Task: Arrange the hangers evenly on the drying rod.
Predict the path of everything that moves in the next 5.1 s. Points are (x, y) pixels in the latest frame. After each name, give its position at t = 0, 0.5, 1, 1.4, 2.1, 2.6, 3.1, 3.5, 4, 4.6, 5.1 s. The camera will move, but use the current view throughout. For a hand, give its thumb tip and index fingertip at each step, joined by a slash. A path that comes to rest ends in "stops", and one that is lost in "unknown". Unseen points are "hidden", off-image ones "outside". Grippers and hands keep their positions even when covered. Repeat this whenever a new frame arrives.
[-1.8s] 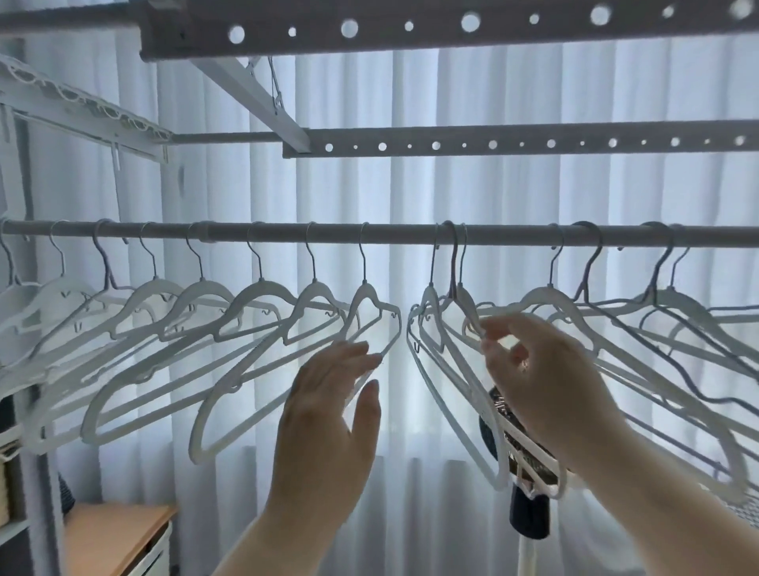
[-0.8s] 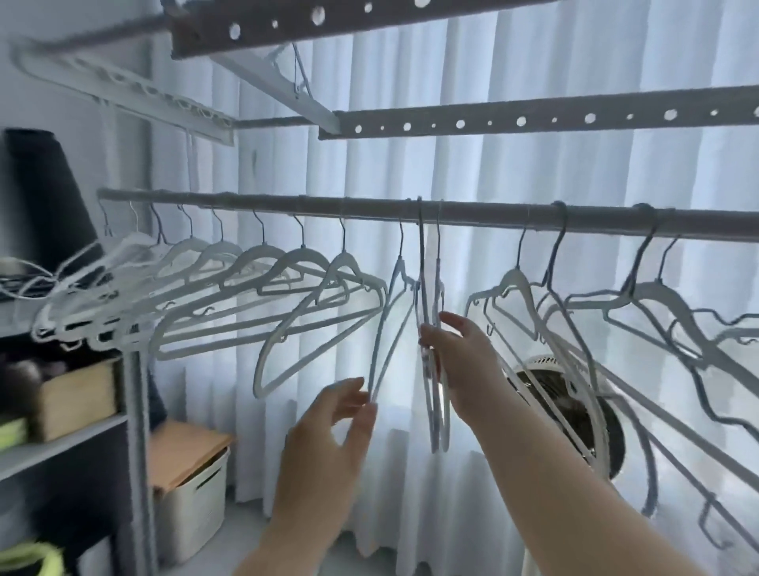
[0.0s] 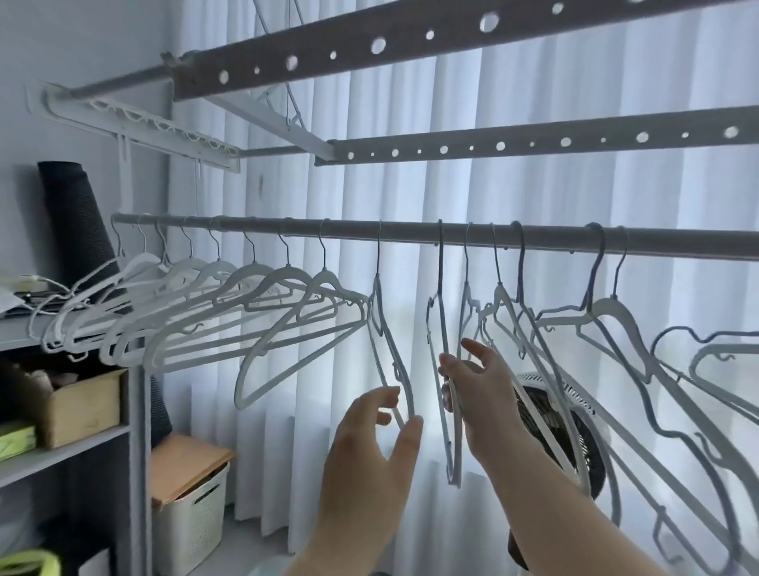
white plastic hanger: (389, 354) (362, 336) (355, 337) (354, 336) (363, 344) stops
dark wire hanger: (444, 374) (421, 369) (435, 367) (424, 370) (419, 367) (405, 350) (414, 355) (395, 345) (401, 347) (444, 373) (444, 373)
white plastic hanger: (463, 362) (443, 371) (450, 369) (447, 372) (437, 369) (424, 369) (467, 372) (481, 375) (459, 371) (458, 373) (514, 383)
white plastic hanger: (528, 380) (528, 380) (528, 380) (528, 380) (528, 380) (528, 380) (528, 380) (528, 380) (528, 380) (528, 380) (546, 375)
left hand: (428, 418)/(414, 394) (330, 373)/(330, 350) (298, 346)/(303, 339) (297, 347)/(301, 336) (315, 341)/(312, 329) (398, 383)/(391, 369) (370, 371)/(372, 410) (356, 361)/(365, 373) (362, 366)/(369, 368) (361, 350)/(364, 345) (496, 441)/(511, 447)
right hand: (438, 353)/(451, 336) (422, 354)/(430, 334) (429, 359)/(436, 336) (427, 358)/(437, 334) (415, 352)/(427, 332) (405, 348)/(418, 327) (449, 356)/(455, 338) (466, 363)/(470, 341) (446, 358)/(450, 337) (483, 350)/(487, 326) (559, 369)/(573, 340)

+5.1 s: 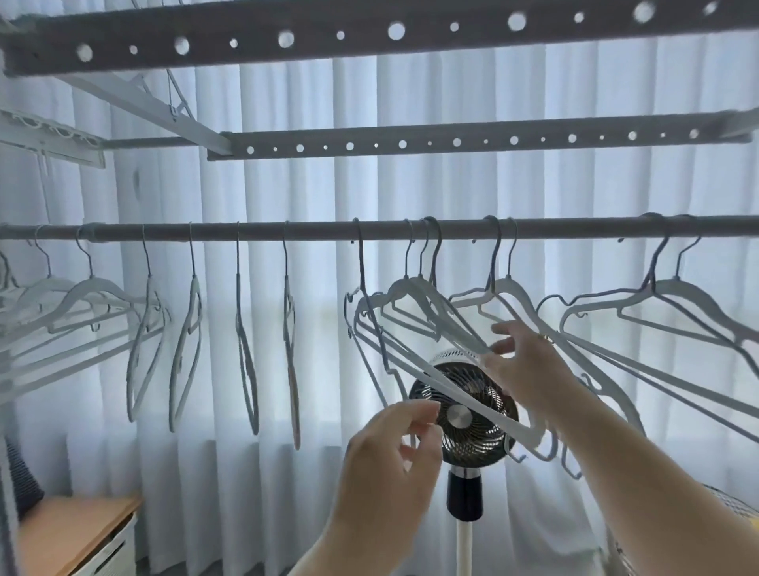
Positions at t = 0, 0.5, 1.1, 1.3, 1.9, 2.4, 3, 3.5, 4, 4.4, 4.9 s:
white plastic hanger: (441, 362) (475, 357) (545, 343) (551, 338) (536, 332) (479, 332) (483, 335) (477, 339) (595, 349) stops
white plastic hanger: (463, 350) (476, 361) (539, 363) (557, 360) (548, 361) (529, 358) (523, 361) (518, 367) (531, 368) (547, 363) (550, 359)
dark wire hanger: (480, 356) (487, 365) (544, 367) (563, 364) (558, 364) (541, 361) (539, 364) (538, 365) (549, 372) (560, 368) (567, 369)
left hand: (441, 418)/(455, 420) (533, 439)/(495, 410) (545, 396)/(551, 394) (565, 373)/(546, 378) (517, 390)/(488, 352) (442, 389)/(424, 355) (437, 388)/(423, 354) (442, 382)/(409, 350) (562, 380)/(559, 351) (583, 360)/(573, 374) (595, 417)/(609, 420)
right hand: (476, 344)/(482, 318) (457, 350)/(459, 373) (511, 360)/(510, 383) (527, 363)/(534, 385) (530, 372)/(555, 391) (520, 375)/(543, 395) (517, 375)/(534, 393) (525, 354)/(522, 377) (536, 370)/(535, 377) (547, 367)/(551, 377) (554, 369)/(559, 376)

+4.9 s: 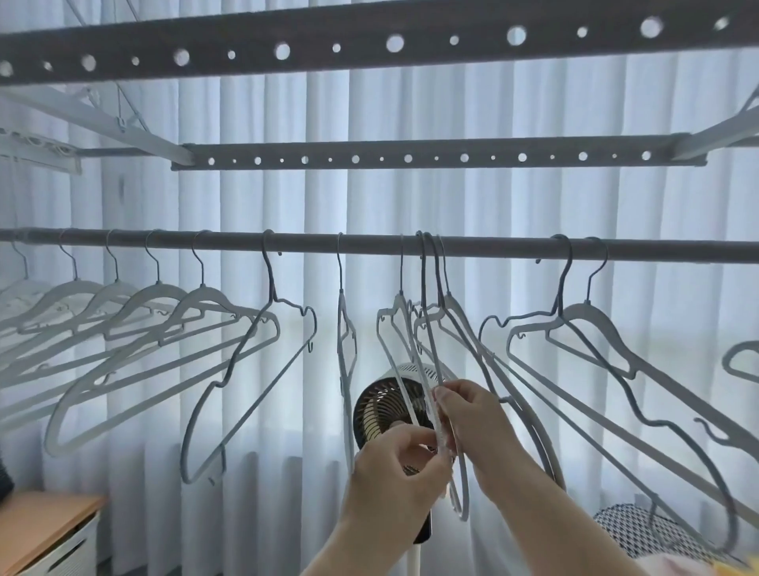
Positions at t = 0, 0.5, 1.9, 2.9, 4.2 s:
dark wire hanger: (441, 392) (478, 392) (486, 405) (528, 404) (534, 404)
dark wire hanger: (486, 386) (486, 386) (486, 386) (539, 402) (587, 412)
white plastic hanger: (504, 382) (504, 382) (504, 382) (551, 394) (611, 403)
left hand: (449, 444)/(449, 448) (423, 443)/(426, 435) (441, 473)/(425, 383) (561, 466)/(560, 452) (526, 394)/(479, 341)
right hand: (433, 391)/(428, 398) (473, 395)/(466, 404) (501, 406)/(494, 365) (522, 414)/(528, 422) (596, 424)/(589, 407)

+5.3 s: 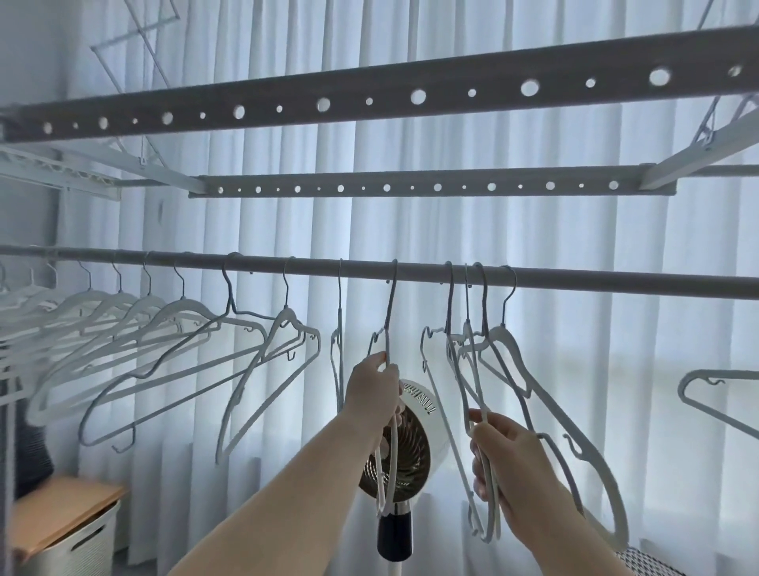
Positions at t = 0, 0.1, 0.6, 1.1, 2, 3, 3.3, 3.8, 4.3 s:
dark wire hanger: (382, 404) (378, 404) (382, 402) (351, 402) stops
dark wire hanger: (457, 416) (456, 416) (448, 416) (438, 426) (450, 414) (445, 421) stops
white plastic hanger: (479, 416) (480, 416) (478, 415) (507, 416) (544, 422) (513, 414) (503, 415) (503, 415) (477, 407)
white plastic hanger: (551, 422) (551, 422) (551, 422) (551, 422) (551, 422) (551, 422) (551, 422) (581, 431) (620, 431)
left hand: (390, 366)/(394, 348) (385, 364)/(391, 348) (383, 354)/(373, 342) (456, 380)/(455, 365) (457, 434)/(449, 412) (470, 395)/(446, 369) (487, 401)/(480, 377) (543, 434)/(558, 442) (561, 451)/(518, 420)
right hand: (468, 436)/(456, 419) (467, 436)/(458, 420) (458, 431)/(451, 421) (502, 422)/(499, 432) (560, 435)/(555, 445) (524, 441)/(544, 425) (589, 487)/(565, 467) (574, 443)/(567, 452) (622, 447)/(630, 462)

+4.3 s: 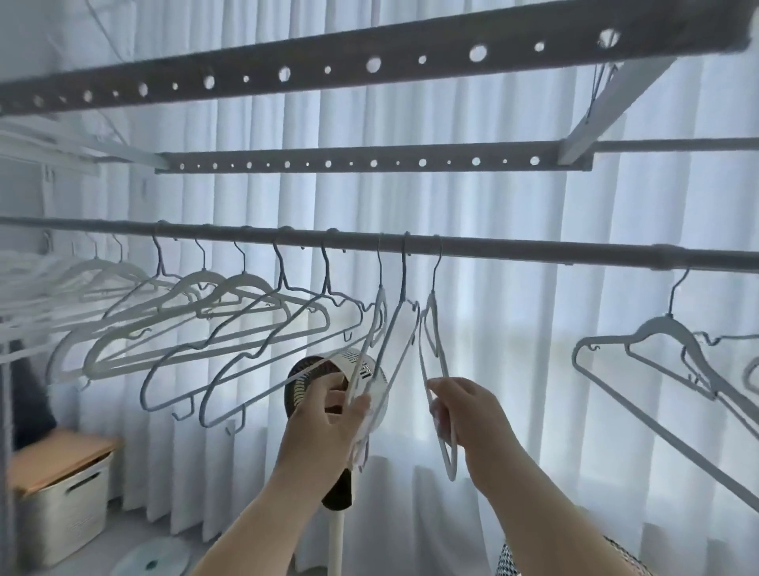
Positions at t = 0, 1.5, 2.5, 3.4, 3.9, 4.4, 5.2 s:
dark wire hanger: (389, 368) (410, 378) (423, 377) (417, 381) stops
white plastic hanger: (439, 374) (511, 384) (511, 384) (511, 384) (511, 384) (511, 384) (526, 380)
white plastic hanger: (676, 392) (676, 392) (676, 392) (676, 392) (676, 392) (676, 392) (688, 403)
left hand: (362, 382)/(345, 360) (351, 422)/(351, 409) (358, 430)/(359, 416) (303, 412)/(300, 368) (416, 406)/(443, 395) (580, 435)/(521, 377) (556, 430)/(522, 377)
right hand: (429, 385)/(424, 395) (430, 398)/(453, 366) (456, 394)/(450, 379) (503, 442)/(504, 414) (698, 429)/(692, 395) outside outside

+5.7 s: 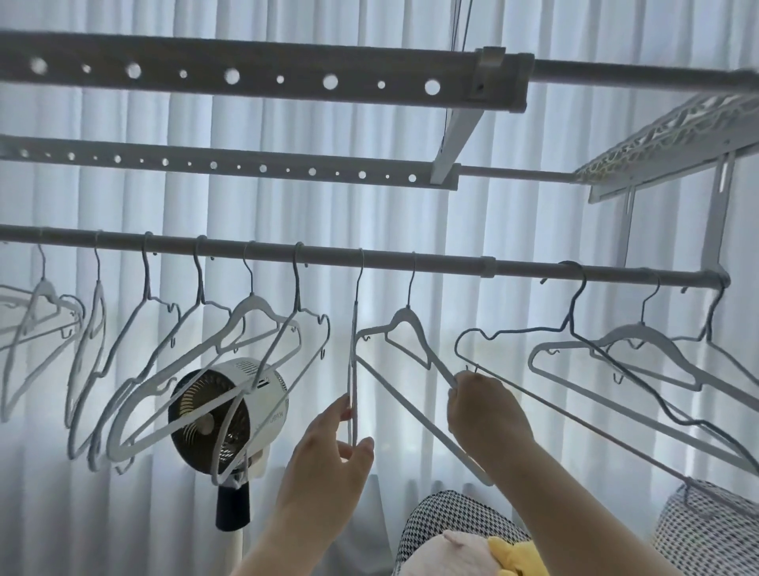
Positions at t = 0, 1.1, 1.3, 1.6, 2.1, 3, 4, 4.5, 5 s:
white plastic hanger: (421, 380) (444, 386) stops
dark wire hanger: (599, 404) (599, 404) (584, 404) (568, 410) (501, 403) (546, 415) (546, 398) (545, 403) (540, 391)
white plastic hanger: (658, 386) (658, 386) (658, 386) (658, 386) (658, 386) (658, 386) (601, 399) (580, 388) (618, 401)
left hand: (362, 425)/(345, 383) (368, 410)/(337, 360) (363, 420)/(353, 365) (373, 423)/(366, 368) (370, 433)/(362, 379) (567, 438)/(583, 407) (601, 456)/(562, 407) (587, 460)/(557, 409) (584, 452)/(553, 402)
right hand: (466, 384)/(455, 385) (585, 371)/(598, 352) (667, 408)/(671, 384) (625, 422)/(610, 413) (538, 402)/(529, 401) (716, 426)/(703, 406) (679, 408)/(658, 399) (644, 403)/(628, 402) outside

